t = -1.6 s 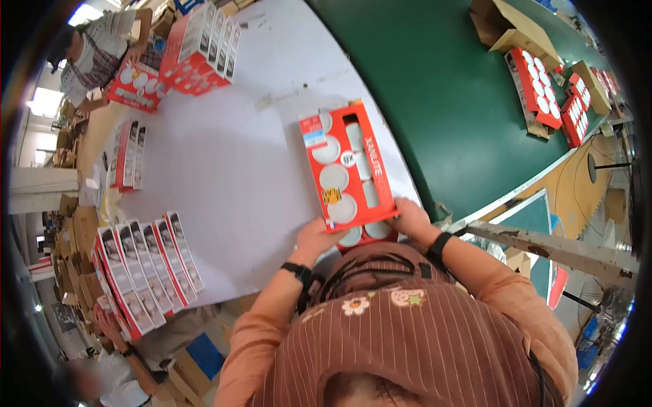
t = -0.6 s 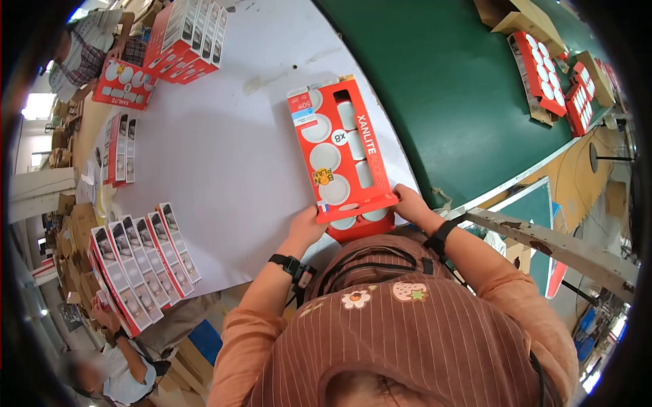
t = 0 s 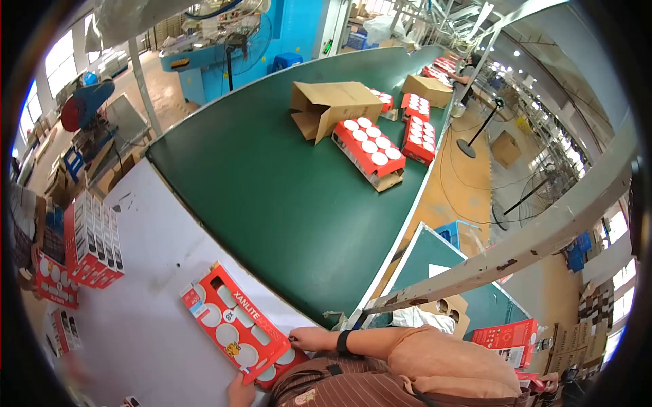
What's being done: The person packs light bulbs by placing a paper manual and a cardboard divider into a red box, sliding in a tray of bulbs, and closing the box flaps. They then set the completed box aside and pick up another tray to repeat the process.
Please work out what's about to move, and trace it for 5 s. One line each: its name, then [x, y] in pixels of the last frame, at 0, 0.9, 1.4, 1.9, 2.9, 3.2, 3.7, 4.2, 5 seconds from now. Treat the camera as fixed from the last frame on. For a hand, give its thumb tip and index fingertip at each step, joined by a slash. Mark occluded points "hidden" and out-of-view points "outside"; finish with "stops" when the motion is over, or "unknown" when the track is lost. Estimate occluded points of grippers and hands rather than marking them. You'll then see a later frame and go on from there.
red Xanlite bulb box: [235, 321] [247, 335] [209, 322] [212, 319] [205, 311] [203, 305] [197, 298] [198, 296] [175, 344]
red tray of eight bulbs: [279, 366] hidden hidden hidden [196, 319] [202, 313] [193, 318] [194, 318] [178, 349]
left hand: [250, 376]/[248, 374] [245, 385]/[243, 383] [171, 348]/[176, 353] [171, 335]/[175, 347] [224, 336]/[205, 311] [224, 331]/[204, 308] [220, 336]/[213, 322] [217, 337]/[211, 324] [122, 310]/[132, 306]
right hand: [289, 343]/[294, 341] [315, 354]/[314, 352] [261, 286]/[261, 288] [258, 272]/[260, 279] [231, 296]/[227, 284] [230, 291]/[224, 283] [230, 330]/[226, 327] [224, 332]/[224, 323] outside/[189, 341]

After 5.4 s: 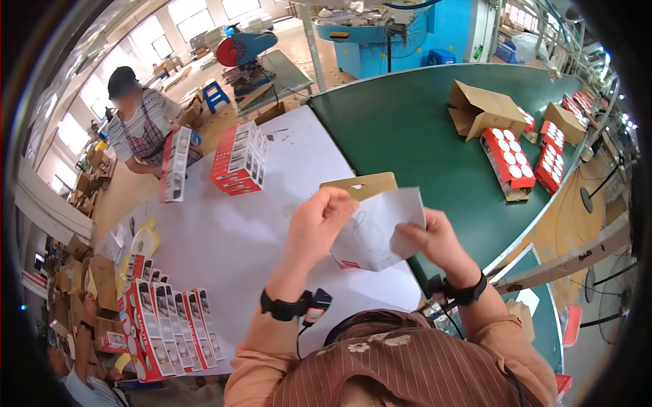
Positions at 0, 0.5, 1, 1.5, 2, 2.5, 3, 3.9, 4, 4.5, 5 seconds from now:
red Xanlite bulb box: [362, 187] [362, 187] [367, 223] [356, 239] [354, 234] [355, 240] [360, 244] [368, 244] [364, 244] [362, 239] [358, 227]
white paper manual: [377, 229] [379, 216] [436, 146] [354, 216] [349, 215] [343, 224] [341, 228] [358, 202] [353, 200] [362, 212] hidden
left hand: [340, 194]/[337, 192] [344, 210]/[343, 218] [361, 240]/[354, 225] [327, 240]/[321, 229] [319, 236]/[313, 231] [328, 238]/[322, 228] [333, 246]/[327, 237] [336, 245]/[334, 232] [336, 244]/[333, 228] [341, 245]/[333, 234] [341, 242]/[331, 223]
right hand: [399, 228]/[392, 223] [443, 209]/[445, 170] [434, 178]/[428, 168] [374, 213]/[366, 209] [362, 222]/[359, 219] [374, 229]/[370, 225] [385, 226]/[381, 223] [401, 212]/[399, 205] [396, 211]/[397, 194] [397, 208]/[395, 200] [393, 216]/[393, 217]

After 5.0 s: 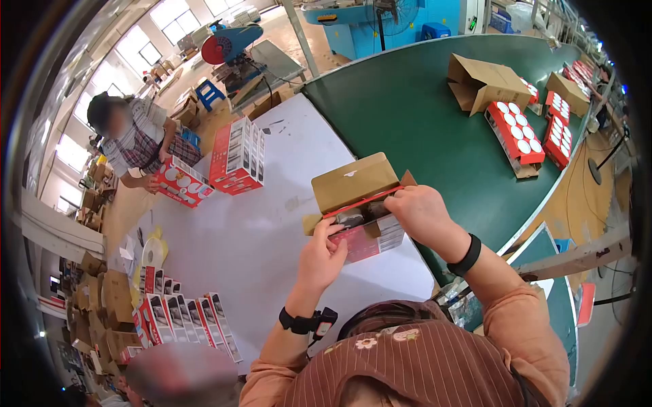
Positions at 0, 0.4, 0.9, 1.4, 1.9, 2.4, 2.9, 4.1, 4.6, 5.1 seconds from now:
red Xanlite bulb box: [362, 224] [365, 218] [367, 222] [375, 226] [374, 225] [362, 232] [373, 236] [374, 243] [376, 243] [374, 248]
red tray of eight bulbs: [360, 215] [364, 218] [366, 225] [370, 231] [368, 234] [357, 229] [360, 225] [375, 236] [376, 236] hidden
left hand: [345, 241]/[333, 222] [311, 239]/[300, 225] [324, 229]/[330, 217] [337, 230]/[344, 228] [333, 224]/[334, 215] [328, 226]/[326, 211] [340, 247]/[336, 223] [345, 230]/[345, 213] [346, 230]/[348, 216] [351, 247]/[359, 231]
right hand: [398, 210]/[398, 211] [400, 197]/[399, 169] [389, 191]/[399, 163] [386, 193]/[384, 171] [393, 210]/[382, 198] [380, 213]/[377, 197] [504, 302]/[503, 299] [395, 230]/[399, 204] [401, 223]/[395, 206] [404, 240]/[395, 218]

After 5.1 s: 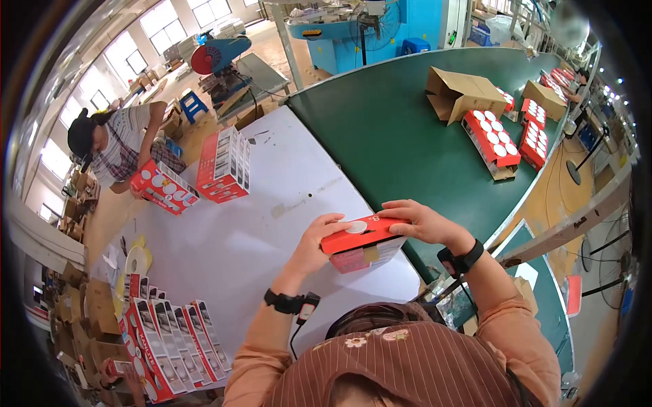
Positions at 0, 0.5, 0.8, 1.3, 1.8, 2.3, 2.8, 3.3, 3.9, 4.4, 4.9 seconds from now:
red Xanlite bulb box: [363, 241] [363, 238] [366, 235] [357, 222] [345, 202] [347, 202] [347, 204] [350, 201] [356, 194] [354, 196] [353, 202]
left hand: [341, 242]/[349, 226] [340, 255]/[348, 232] [351, 255]/[358, 221] [336, 227]/[342, 193] [335, 212]/[332, 180] [337, 213]/[333, 180] [340, 216]/[336, 182] [343, 216]/[336, 184] [346, 216]/[338, 189] [350, 214]/[344, 189] [352, 218]/[344, 190]
right hand: [391, 232]/[382, 213] [390, 240]/[378, 217] [392, 243]/[377, 217] [367, 213]/[358, 184] [352, 211]/[350, 203] [349, 206]/[348, 206] [349, 204]/[355, 206] [347, 205]/[353, 207] [359, 210]/[356, 206] stops

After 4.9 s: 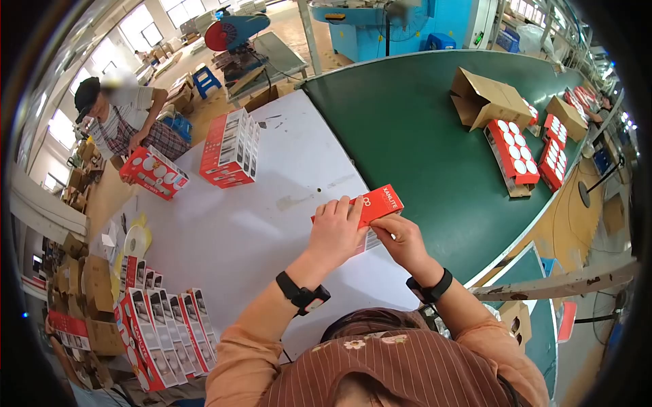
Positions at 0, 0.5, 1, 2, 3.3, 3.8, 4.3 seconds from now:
red Xanlite bulb box: [367, 214] [371, 215] [377, 221] [346, 228] [335, 257] [273, 300] [244, 326]
left hand: [364, 230]/[358, 199] [361, 232]/[362, 202] [363, 233]/[362, 204] [334, 247]/[335, 240] [338, 250]/[331, 222] [289, 292]/[276, 266] [261, 355]/[257, 340]
right hand: [376, 228]/[375, 222] [378, 232]/[375, 227] [397, 220]/[394, 214] [367, 224]/[364, 200] [362, 229]/[360, 206] [378, 227]/[373, 209] [377, 241]/[369, 223]

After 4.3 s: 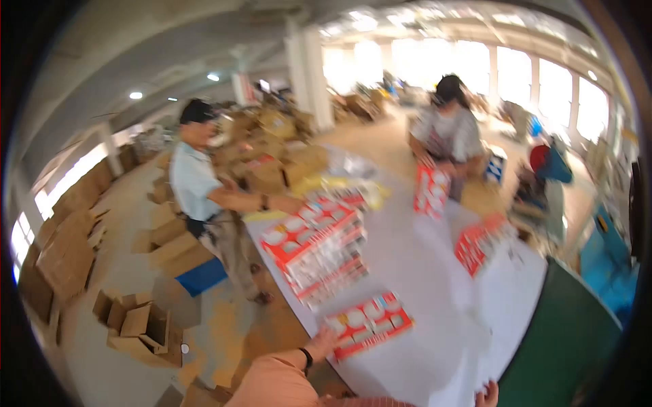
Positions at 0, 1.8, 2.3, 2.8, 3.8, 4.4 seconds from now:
red Xanlite bulb box: [367, 325] hidden hidden hidden [367, 299] [367, 299]
red tray of eight bulbs: hidden hidden hidden outside [468, 385] [460, 363]
red Xanlite bulb box: hidden hidden hidden outside [462, 404] [462, 404]

